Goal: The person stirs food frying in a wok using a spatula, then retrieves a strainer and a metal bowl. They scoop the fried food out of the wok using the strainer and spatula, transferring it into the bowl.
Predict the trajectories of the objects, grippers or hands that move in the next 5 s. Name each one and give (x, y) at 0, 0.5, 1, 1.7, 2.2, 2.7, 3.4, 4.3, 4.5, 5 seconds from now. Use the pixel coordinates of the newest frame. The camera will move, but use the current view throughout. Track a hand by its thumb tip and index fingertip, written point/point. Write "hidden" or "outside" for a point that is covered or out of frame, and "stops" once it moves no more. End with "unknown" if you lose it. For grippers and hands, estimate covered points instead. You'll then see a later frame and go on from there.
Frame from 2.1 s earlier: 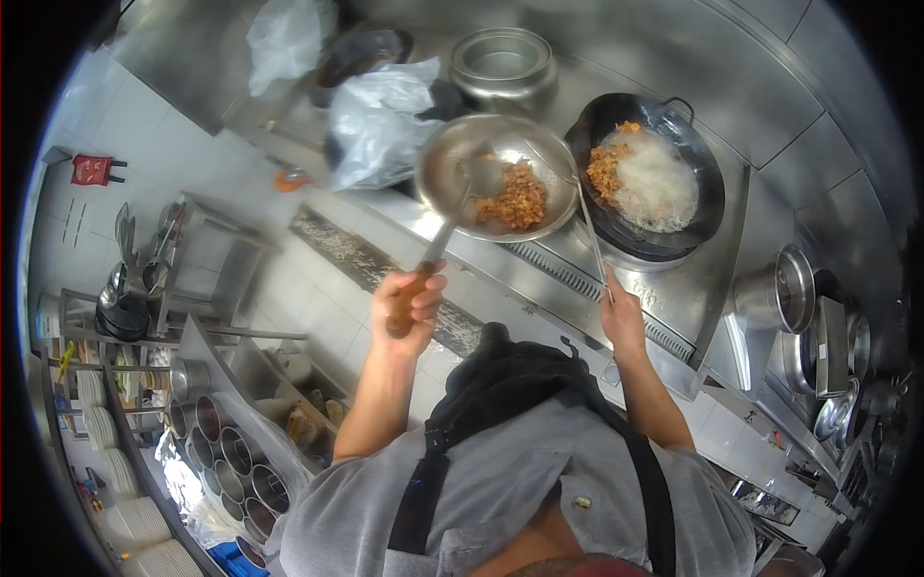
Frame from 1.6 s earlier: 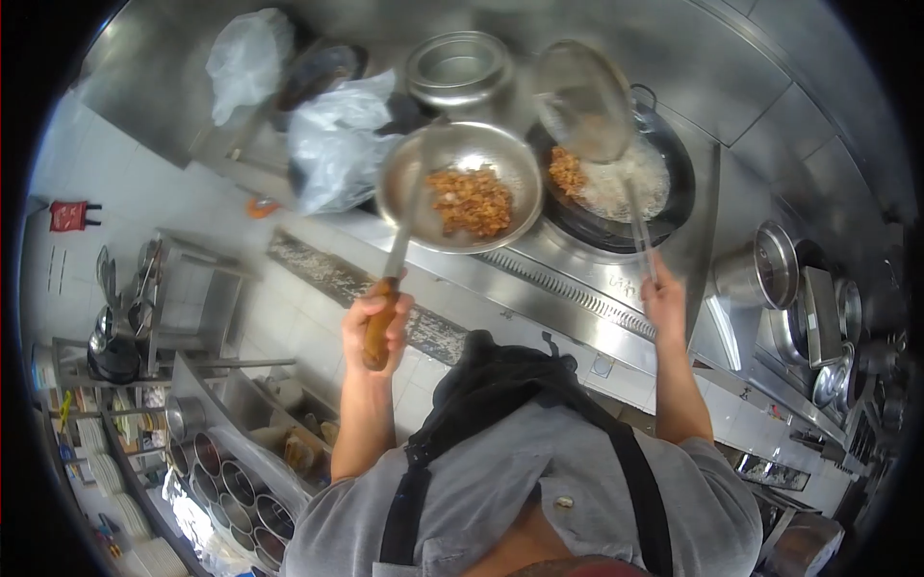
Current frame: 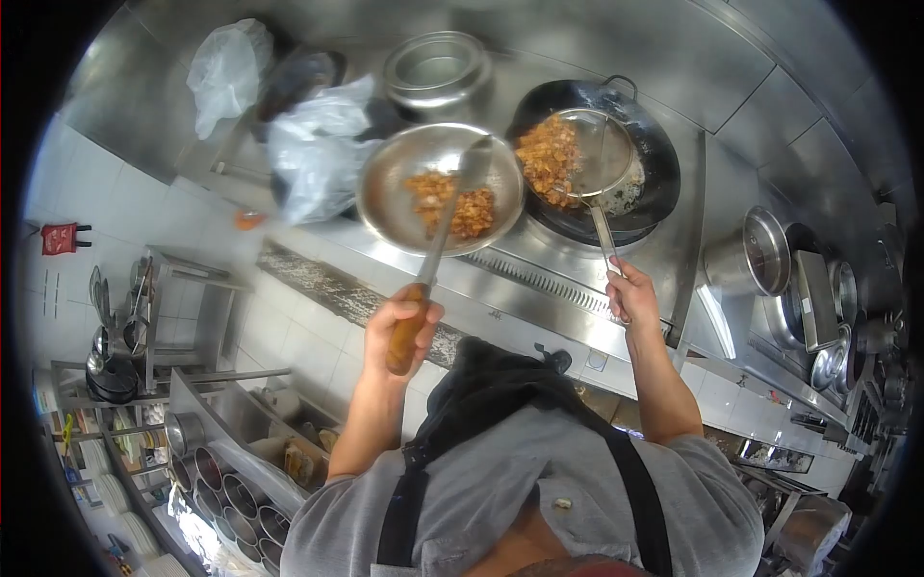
wooden-handled metal spatula: (435, 252) (406, 255) (362, 252) (375, 251) (377, 252) (388, 251) (371, 261) (384, 251) (390, 249) (382, 258)
wire mesh strainer: (589, 163) (597, 149) (474, 163) (669, 151) (581, 174) (580, 161) (475, 172) (590, 149) (582, 143) (537, 158)
left hand: (409, 299)/(429, 285) (385, 302)/(409, 280) (351, 297)/(370, 274) (363, 298)/(377, 277) (367, 300)/(379, 282) (376, 298)/(390, 276) (365, 307)/(375, 283) (374, 302)/(385, 280) stops
right hand: (608, 268)/(610, 255) (620, 256)/(619, 243) (577, 276)/(574, 248) (687, 261)/(693, 241) (621, 284)/(622, 269) (614, 281)/(616, 263) (582, 294)/(577, 265) (609, 244)/(612, 230) (604, 241)/(607, 226) (595, 293)/(594, 266)

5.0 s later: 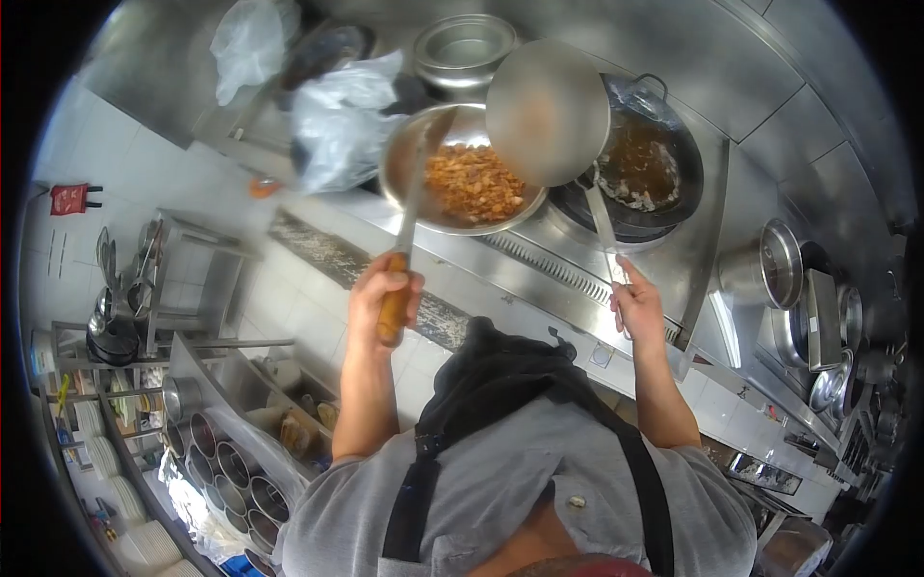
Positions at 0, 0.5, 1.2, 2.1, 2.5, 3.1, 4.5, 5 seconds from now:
wooden-handled metal spatula: (407, 228) (405, 233) (400, 230) (401, 233) (415, 247) (445, 231) stops
wire mesh strainer: (569, 144) (573, 148) (664, 182) (590, 116) (541, 123) (699, 146) (651, 169) (614, 126)
left hand: (397, 271)/(408, 250) (392, 272)/(404, 254) (386, 271)/(400, 251) (388, 275)/(397, 256) (395, 281)/(401, 265) (436, 293)/(431, 263) (409, 389)/(406, 395) (398, 358)/(398, 361)
right hand: (615, 285)/(616, 258) (625, 287)/(627, 259) (688, 280)/(689, 266) (629, 256)/(633, 235) (613, 280)/(616, 252) (686, 251)/(687, 248) (661, 264)/(660, 259) (626, 210)/(621, 210)

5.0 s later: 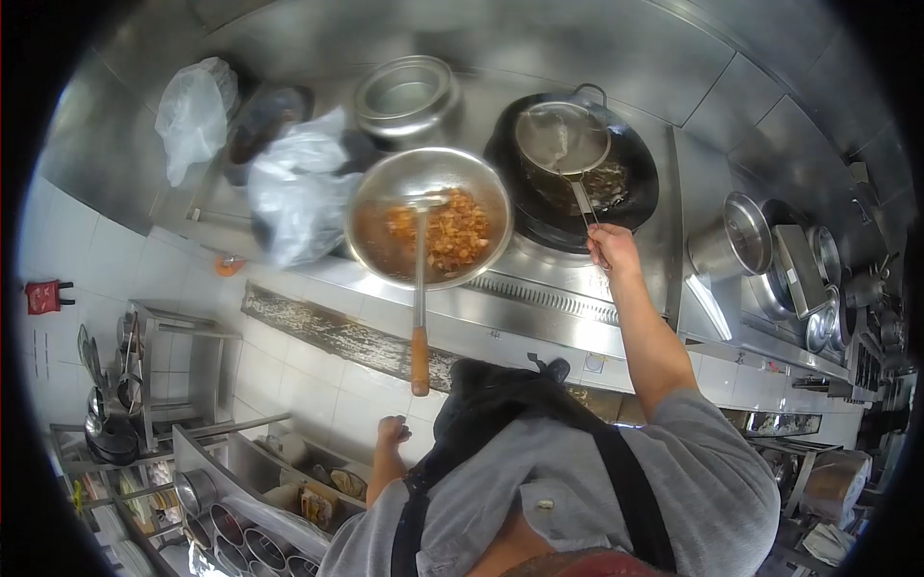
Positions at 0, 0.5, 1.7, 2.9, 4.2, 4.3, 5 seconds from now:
wire mesh strainer: (566, 149) (642, 117) (629, 57) (557, 149) (470, 163) (480, 177) (487, 173)
left hand: (401, 413)/(402, 416) (405, 413)/(405, 416) (419, 438)/(415, 441) (418, 380)/(421, 380) (397, 261)/(395, 260) stops
right hand: (593, 227)/(588, 229) (667, 221)/(669, 211) (662, 144)/(658, 138) (626, 257)/(620, 251) (557, 278)/(549, 257) (556, 275)/(546, 254) (563, 274)/(555, 251)

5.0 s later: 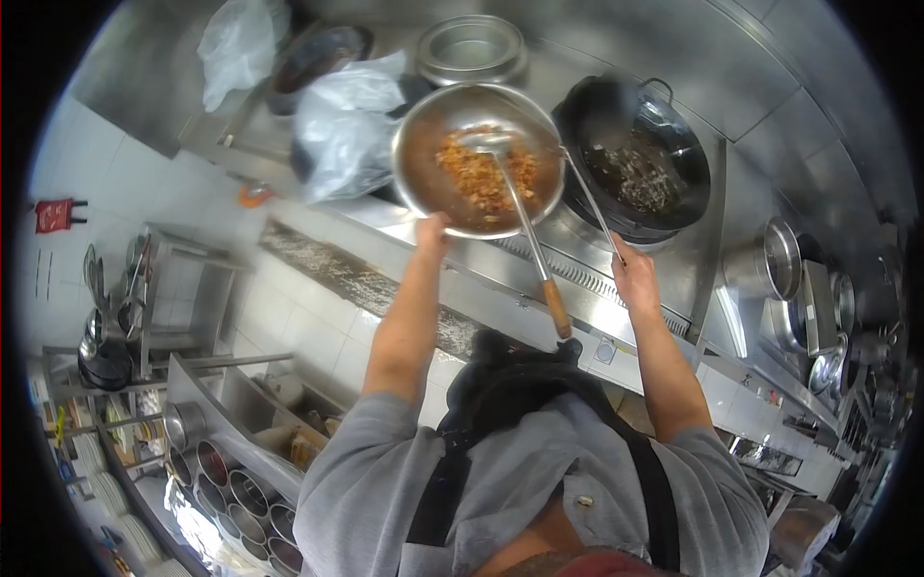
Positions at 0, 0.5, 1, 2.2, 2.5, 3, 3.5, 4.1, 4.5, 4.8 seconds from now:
wooden-handled metal spatula: (528, 231) (528, 231) (528, 231) (618, 223) (559, 93) (330, 68) (247, 124) (256, 112) stops
wire mesh strainer: (549, 141) (673, 155) (647, 161) stops
wide stainless steel bowl: (479, 160) (476, 162) (474, 164) (472, 157) (395, 83) (233, 90) (218, 124) (230, 108) stops
left hand: (445, 214)/(445, 210) (438, 213)/(440, 212) (436, 218)/(437, 214) (427, 225)/(426, 221) (351, 168)/(351, 158) (214, 147)/(217, 144) (209, 156)/(211, 157) (214, 129)/(218, 136) (208, 149)/(216, 154) (247, 154)/(250, 157)
right hand: (618, 254)/(614, 229) (683, 278)/(690, 256) (680, 253)/(693, 234) (648, 317)/(652, 286) (604, 210)/(606, 166) (309, 111)/(319, 84) (234, 137)/(238, 121) (255, 124)/(257, 109) (268, 128)/(272, 106) (266, 133)/(270, 111)

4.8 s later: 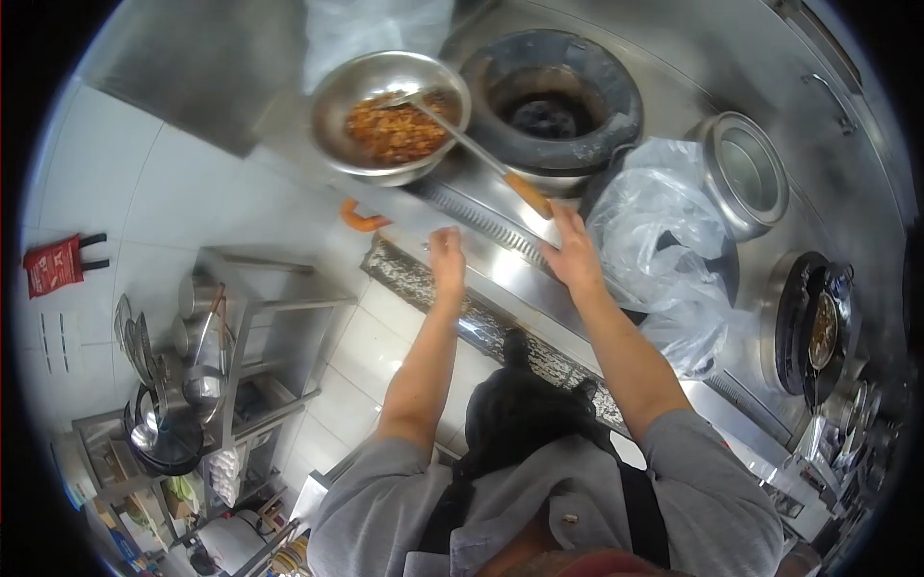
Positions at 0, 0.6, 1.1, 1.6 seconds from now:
left hand: (452, 226)/(447, 224) (549, 178)/(531, 169) (811, 300)/(804, 272) (806, 374)/(806, 367)
right hand: (545, 238)/(556, 197) (690, 447)/(696, 435) (795, 493)/(799, 490) (818, 448)/(820, 444)

